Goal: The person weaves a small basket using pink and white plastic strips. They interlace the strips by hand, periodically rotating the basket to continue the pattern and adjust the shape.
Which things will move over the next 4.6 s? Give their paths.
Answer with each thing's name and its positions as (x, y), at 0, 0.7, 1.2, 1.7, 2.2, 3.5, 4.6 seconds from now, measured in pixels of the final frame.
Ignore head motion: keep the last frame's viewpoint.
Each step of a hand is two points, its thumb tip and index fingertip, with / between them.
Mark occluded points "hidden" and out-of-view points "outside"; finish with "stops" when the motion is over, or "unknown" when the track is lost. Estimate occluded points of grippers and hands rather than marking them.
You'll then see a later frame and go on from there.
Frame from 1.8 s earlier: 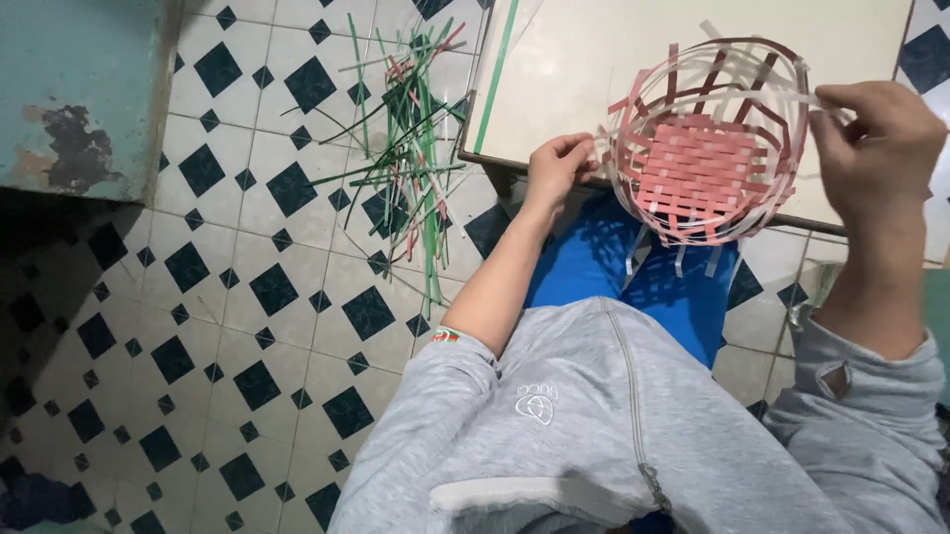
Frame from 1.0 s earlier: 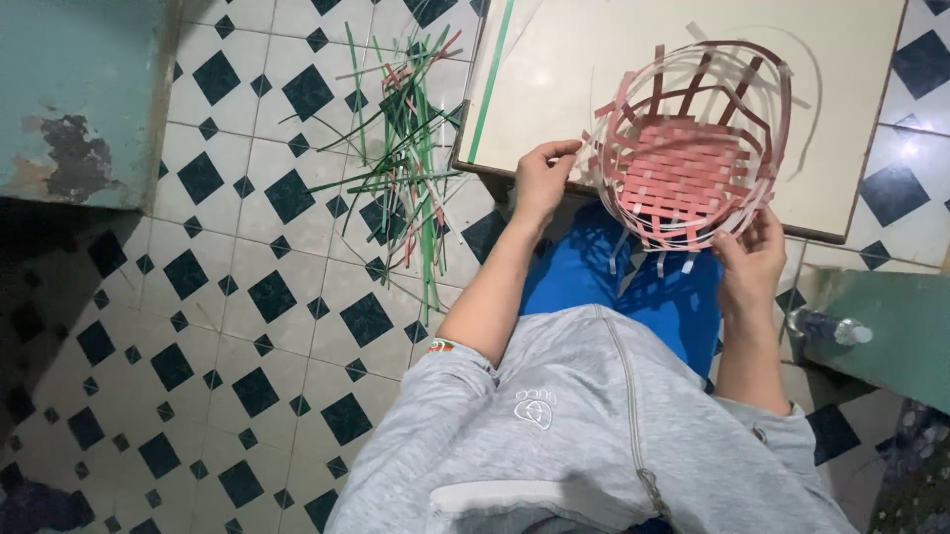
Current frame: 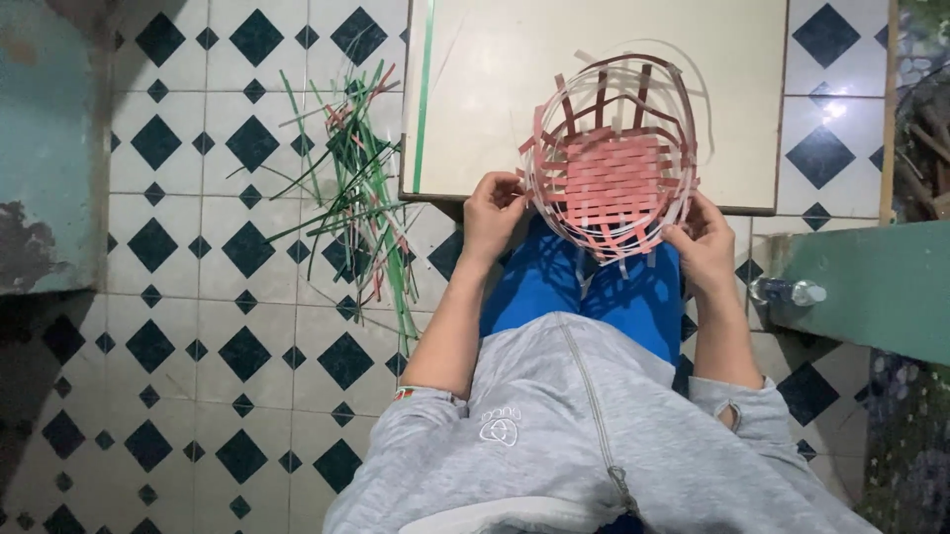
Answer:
pink and white woven basket: (615, 163) (612, 157) (611, 154) (611, 151) (596, 156) (602, 165) (604, 166)
long white plastic strip: (702, 86) (734, 88) (746, 87) (732, 130) (693, 130) (709, 108) (712, 85)
left hand: (525, 198)/(520, 178) (522, 185)/(519, 165) (526, 176)/(524, 161) (518, 169)/(523, 160) (527, 165)/(507, 147) (517, 169)/(503, 163) (516, 176)/(510, 163)
right hand: (658, 233)/(683, 185) (701, 157)/(707, 145) (703, 161)/(710, 139) (680, 185)/(706, 154) (652, 198)/(689, 162) (641, 200)/(637, 190) (525, 210)/(520, 160)

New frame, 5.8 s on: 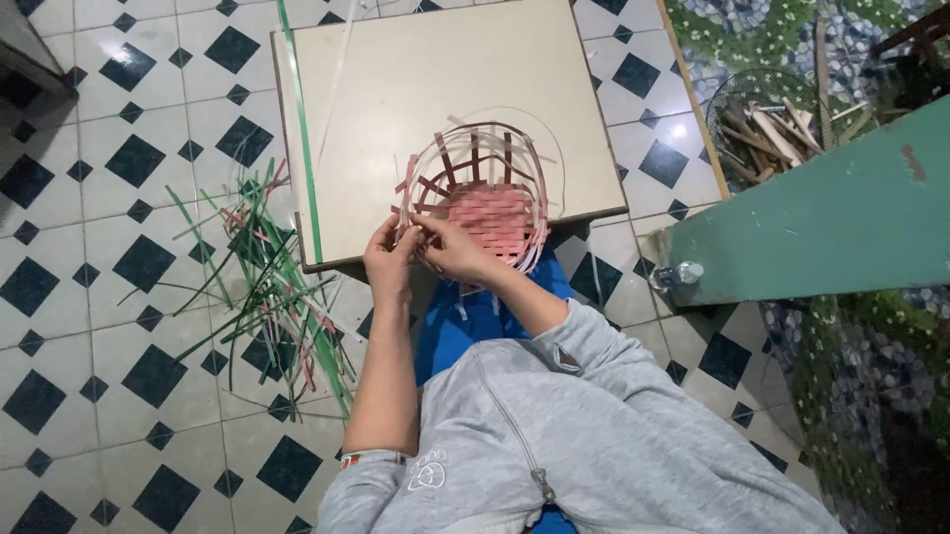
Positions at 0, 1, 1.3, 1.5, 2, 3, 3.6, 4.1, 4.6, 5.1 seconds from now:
pink and white woven basket: (479, 202) (481, 210) (482, 211) (485, 218) (463, 196) stops
long white plastic strip: (546, 128) (539, 140) (541, 139) (544, 142) (505, 112) (553, 185) (514, 100) (508, 97) stops
left hand: (419, 227)/(398, 215) (419, 229)/(403, 213) (412, 229)/(396, 214) (402, 231)/(400, 219) (396, 230)/(391, 220) (398, 236)/(391, 225) (398, 229)/(387, 226) (401, 229)/(383, 220) (396, 229)/(385, 218) (395, 237)/(388, 228)
right hand: (432, 251)/(407, 209) (423, 254)/(402, 222) (421, 259)/(405, 234) (409, 287)/(414, 239) (442, 274)/(400, 232) (445, 261)/(406, 245) (417, 271)/(399, 228) (404, 265)/(392, 219) (407, 269)/(400, 215) (409, 275)/(393, 233)

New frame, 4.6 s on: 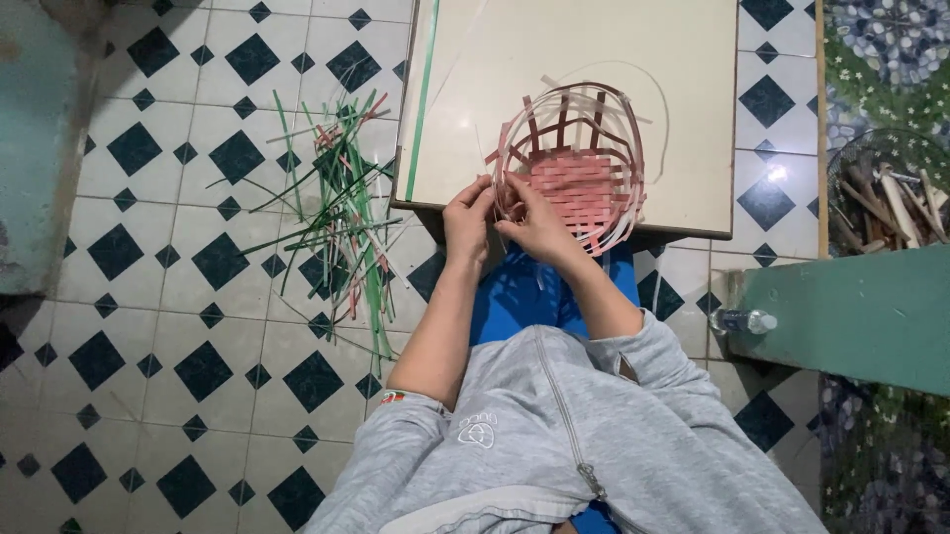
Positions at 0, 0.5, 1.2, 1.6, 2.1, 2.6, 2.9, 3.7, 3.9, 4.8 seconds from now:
pink and white woven basket: (570, 171) (569, 171) (570, 175) (578, 177) (571, 173) (578, 174) (585, 167) (587, 177) (592, 171) (596, 168)
long white plastic strip: (656, 83) (649, 85) (649, 87) (672, 87) (644, 84) (656, 136) (690, 141) (671, 105) (681, 97) (671, 82)
left hand: (495, 186)/(487, 172) (488, 195)/(484, 184) (492, 196)/(481, 188) (501, 201)/(483, 193) (486, 193)/(483, 187) (513, 198)/(491, 173) (515, 181)/(502, 157) (584, 187)/(580, 173) (606, 216)/(606, 206) (604, 223)/(593, 198)
right hand: (496, 229)/(505, 174) (496, 235)/(493, 189) (507, 242)/(499, 213) (522, 253)/(519, 220) (532, 248)/(528, 216) (660, 138)/(656, 127) (681, 178)/(674, 171) (605, 175)/(605, 167) (604, 159)/(601, 148) (633, 133)/(638, 138)

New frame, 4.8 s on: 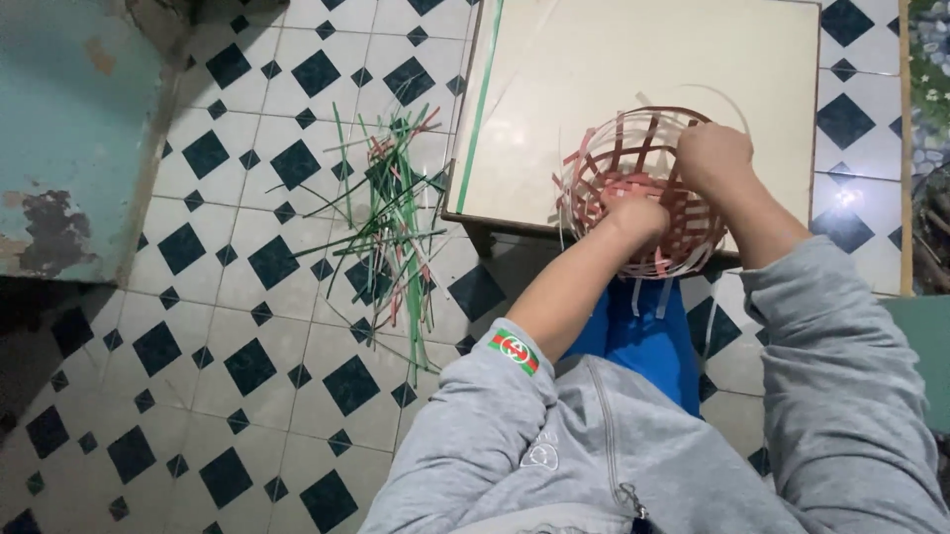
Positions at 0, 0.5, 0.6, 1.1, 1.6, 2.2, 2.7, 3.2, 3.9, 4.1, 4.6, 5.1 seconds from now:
long white plastic strip: (733, 104) (735, 105) (736, 103) (738, 101) (737, 105) (738, 118) (746, 115) (752, 132) (758, 143) (761, 136) (755, 143) (737, 142)
left hand: (653, 246)/(642, 220) (674, 213)/(663, 215) (669, 219)/(664, 222) (656, 235)/(658, 221) (653, 241)/(654, 225) (641, 251)/(646, 228) (663, 236)/(663, 222) (662, 246)/(653, 221) (630, 256)/(638, 239) (638, 255)/(642, 230) (652, 251)/(662, 223) (651, 265)/(652, 227)
right hand: (689, 155)/(694, 161) (697, 171)/(700, 168) (706, 162)/(706, 163) (716, 159)/(718, 169) (692, 152)/(694, 152) (685, 146)/(680, 151) (693, 148)/(692, 154) (703, 195)/(709, 178) (717, 251)/(730, 230) (701, 257)/(732, 227) (685, 271)/(731, 229) (693, 284)/(713, 247)

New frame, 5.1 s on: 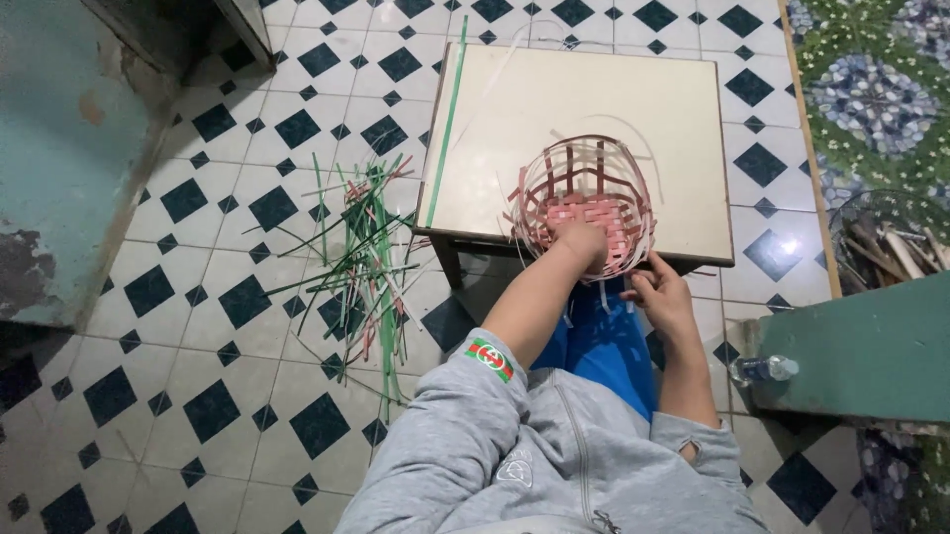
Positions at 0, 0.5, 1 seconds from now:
long white plastic strip: (653, 154) (641, 154) (628, 146)
right hand: (634, 277)/(648, 246) (630, 278)/(649, 242) (636, 250)/(647, 218)

